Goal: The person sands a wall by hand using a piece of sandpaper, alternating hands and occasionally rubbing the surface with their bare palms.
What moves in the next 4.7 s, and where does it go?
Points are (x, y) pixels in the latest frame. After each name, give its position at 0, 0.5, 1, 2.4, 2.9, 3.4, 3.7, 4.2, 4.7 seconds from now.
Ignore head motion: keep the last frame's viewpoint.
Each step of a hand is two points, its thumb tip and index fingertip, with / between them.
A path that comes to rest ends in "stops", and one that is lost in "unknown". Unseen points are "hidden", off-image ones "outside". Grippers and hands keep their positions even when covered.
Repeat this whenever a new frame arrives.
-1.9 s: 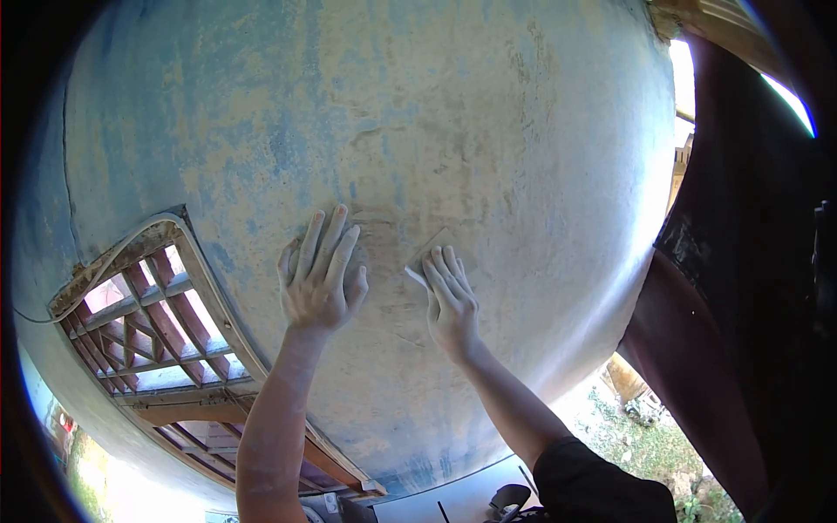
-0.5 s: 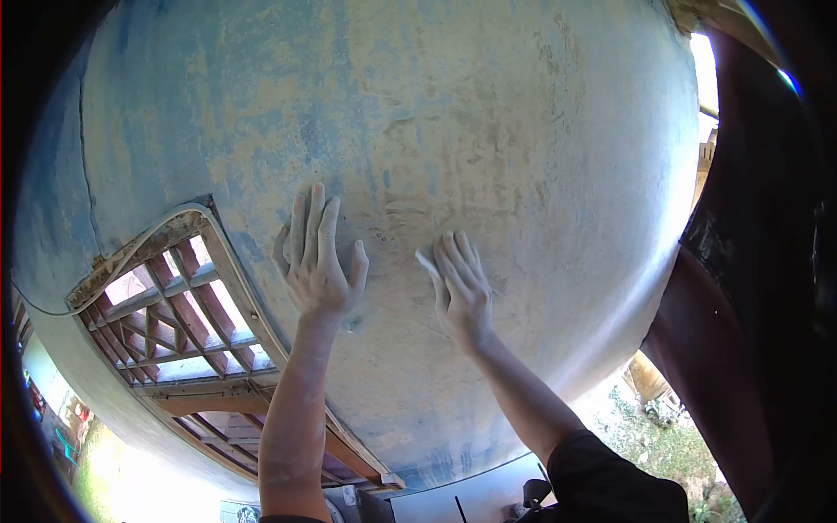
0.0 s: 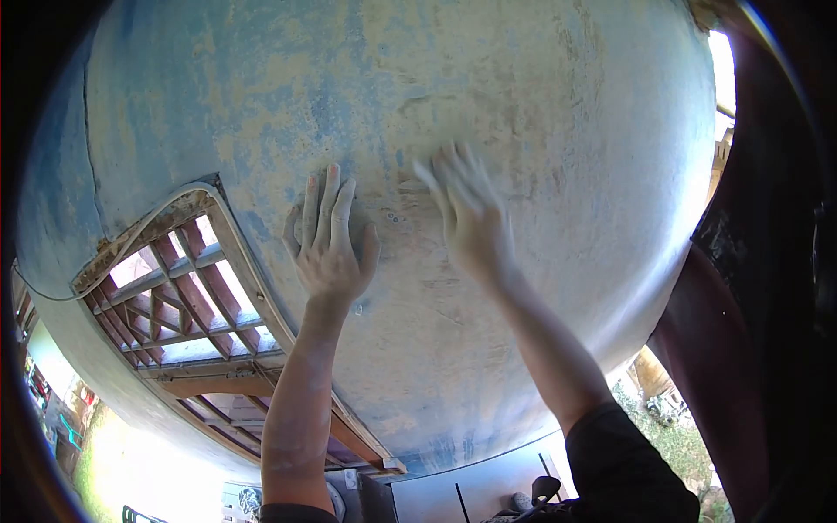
piece of sandpaper: (442, 170) (442, 145) (422, 104) (406, 117) (443, 123) (402, 223) (492, 97) (490, 144) (386, 248)
right hand: (437, 185)/(434, 160) (443, 161)/(434, 134) (419, 127)/(414, 94) (372, 136)/(368, 96) (424, 159)/(425, 111) (380, 259)/(366, 215) (462, 95)/(491, 58) (457, 162)/(464, 123) (379, 270)/(362, 236)

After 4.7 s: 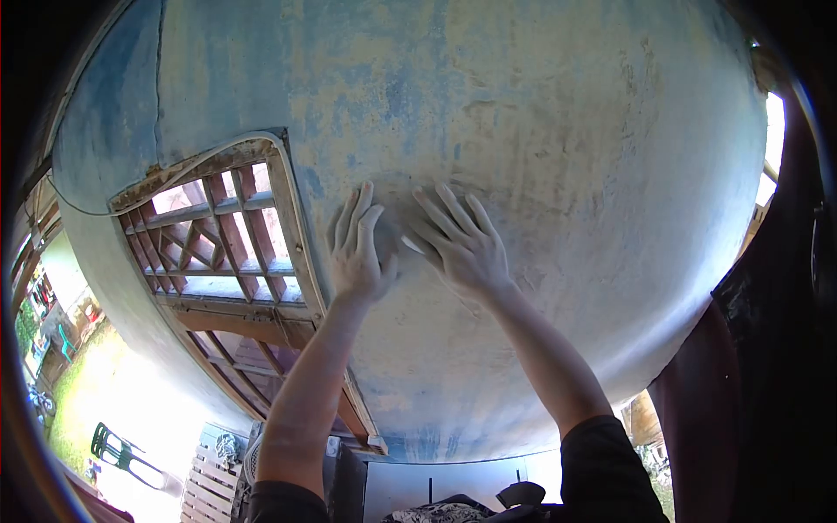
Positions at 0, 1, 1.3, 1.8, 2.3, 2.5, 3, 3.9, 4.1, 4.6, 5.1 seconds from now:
piece of sandpaper: (426, 230) (441, 154) (486, 186) (489, 199) (414, 194) (327, 90) (348, 105) (416, 195) (337, 100) (339, 149) (323, 168)
left hand: (383, 234)/(380, 205) (446, 163)/(448, 123) (479, 199)/(511, 163) (473, 212)/(513, 189) (407, 207)/(435, 176) (358, 109)/(363, 68) (365, 139)/(380, 98) (407, 206)/(436, 182) (345, 128)/(355, 83) (359, 183)/(370, 144) (356, 191)/(352, 157)
right hand: (415, 248)/(407, 214) (531, 251)/(564, 224) (532, 262)/(553, 238) (520, 267)/(548, 239) (497, 274)/(537, 245) unknown

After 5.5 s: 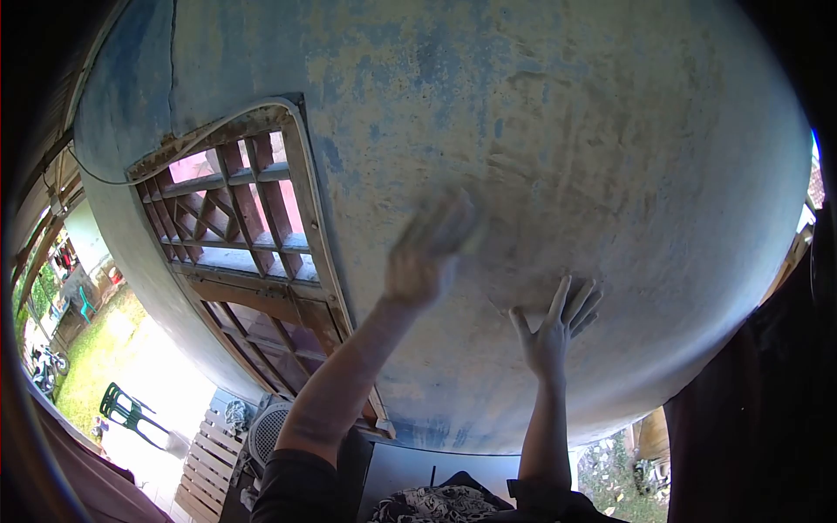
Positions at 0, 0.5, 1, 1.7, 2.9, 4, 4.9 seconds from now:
piece of sandpaper: (455, 222) (485, 279) (466, 255) (504, 209) (549, 202) (390, 320) (406, 306)
left hand: (449, 233)/(476, 208) (473, 289)/(499, 266) (460, 270)/(474, 243) (493, 230)/(507, 195) (551, 232)/(566, 200) (402, 331)/(394, 305) (430, 307)/(405, 288)
right hand: (510, 311)/(569, 276) (499, 311)/(568, 280) (497, 317)/(555, 290) (497, 326)/(551, 294) (506, 343)/(544, 297) (462, 335)/(475, 295) (510, 311)/(497, 289)

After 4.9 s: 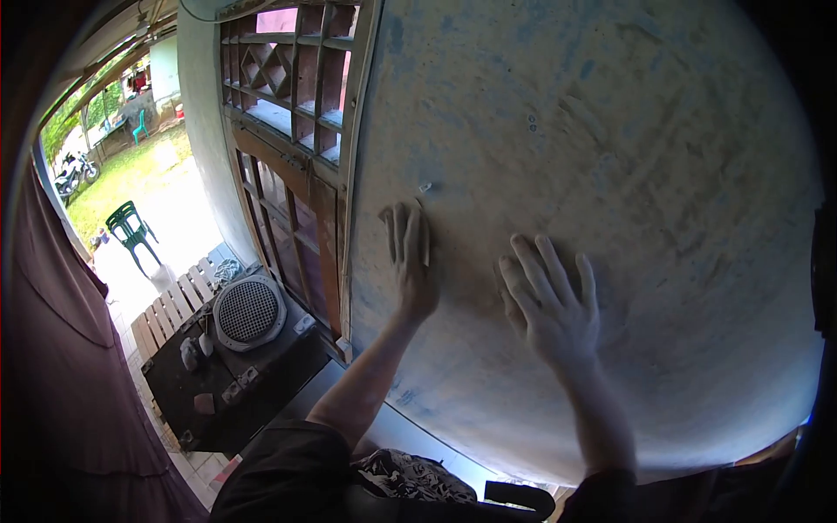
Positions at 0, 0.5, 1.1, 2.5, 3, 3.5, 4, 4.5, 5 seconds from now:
piece of sandpaper: (407, 230) (400, 218) (388, 218) (432, 262) (409, 248) (416, 253) (389, 259) (388, 258) (381, 256)
left hand: (432, 244)/(416, 211) (423, 235)/(412, 200) (406, 232)/(394, 199) (447, 275)/(438, 240) (427, 263)/(412, 230) (438, 264)/(422, 233) (409, 265)/(391, 238) (417, 268)/(399, 239) (402, 269)/(386, 240)
right hand: (508, 293)/(507, 261) (539, 242)/(530, 218) (534, 255)/(529, 232) (536, 263)/(527, 242) (531, 276)/(526, 248) (530, 273)/(521, 250) (518, 280)/(513, 256) (510, 289)/(505, 259) (487, 278)/(479, 252)

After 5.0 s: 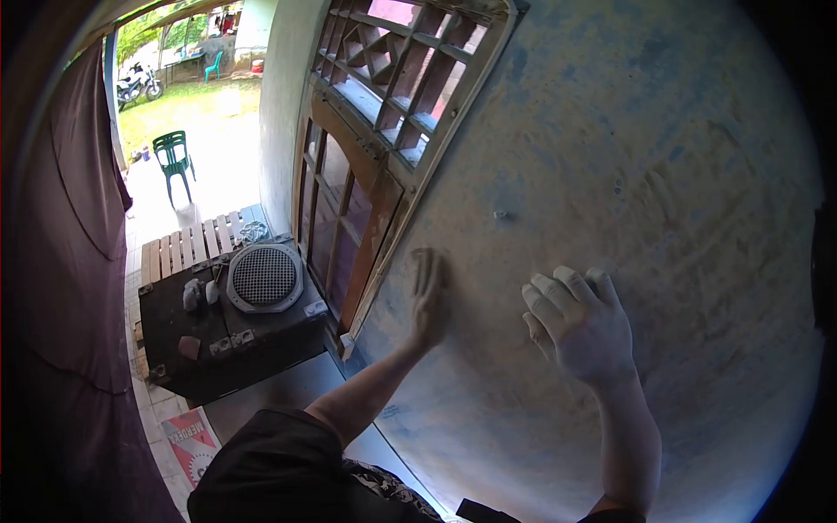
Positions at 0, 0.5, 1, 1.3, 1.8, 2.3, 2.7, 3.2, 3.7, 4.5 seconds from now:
piece of sandpaper: (426, 267) (459, 227) (443, 236) (407, 270) (470, 172) (476, 154) (484, 123) (517, 96) (476, 131) (466, 149)
left hand: (442, 285)/(436, 253) (477, 251)/(472, 211) (455, 257)/(440, 223) (423, 280)/(411, 253) (470, 193)/(477, 158) (484, 174)/(491, 140) (488, 146)/(497, 112) (520, 121)/(532, 87) (480, 156)/(494, 123) (477, 172)/(483, 139)
right hand: (533, 315)/(533, 289) (530, 314)/(528, 286) (516, 250)/(508, 219) (498, 234)/(493, 207) (547, 191)/(549, 162) (540, 191)/(545, 164) (548, 185)/(552, 158) (573, 184)/(576, 153) (572, 186)/(576, 157) (550, 188)/(557, 161)

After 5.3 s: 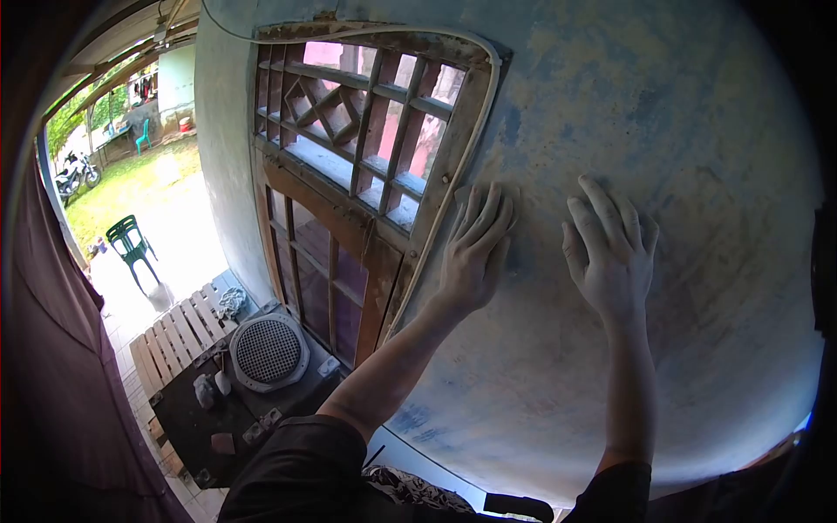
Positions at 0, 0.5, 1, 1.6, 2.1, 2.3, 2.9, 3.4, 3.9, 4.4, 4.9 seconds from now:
piece of sandpaper: (489, 209) (500, 234) (476, 249) (495, 191) (555, 231) (522, 197) (499, 193) (524, 214) (538, 224) (569, 243) (558, 241)
left hand: (503, 234)/(505, 198) (504, 256)/(514, 227) (489, 265)/(487, 235) (508, 214)/(497, 174) (554, 256)/(558, 221) (526, 219)/(520, 182) (499, 231)/(501, 186) (532, 243)/(533, 208) (544, 242)/(535, 211) (568, 262)/(570, 227) (559, 266)/(562, 234)
right hand: (574, 222)/(578, 205) (566, 225)/(578, 195) (552, 229)/(567, 177) (643, 181)/(663, 136) (648, 212)/(665, 177) (648, 212)/(664, 178) (648, 219)/(669, 192) (590, 318)/(638, 296) (584, 325)/(632, 301) unknown

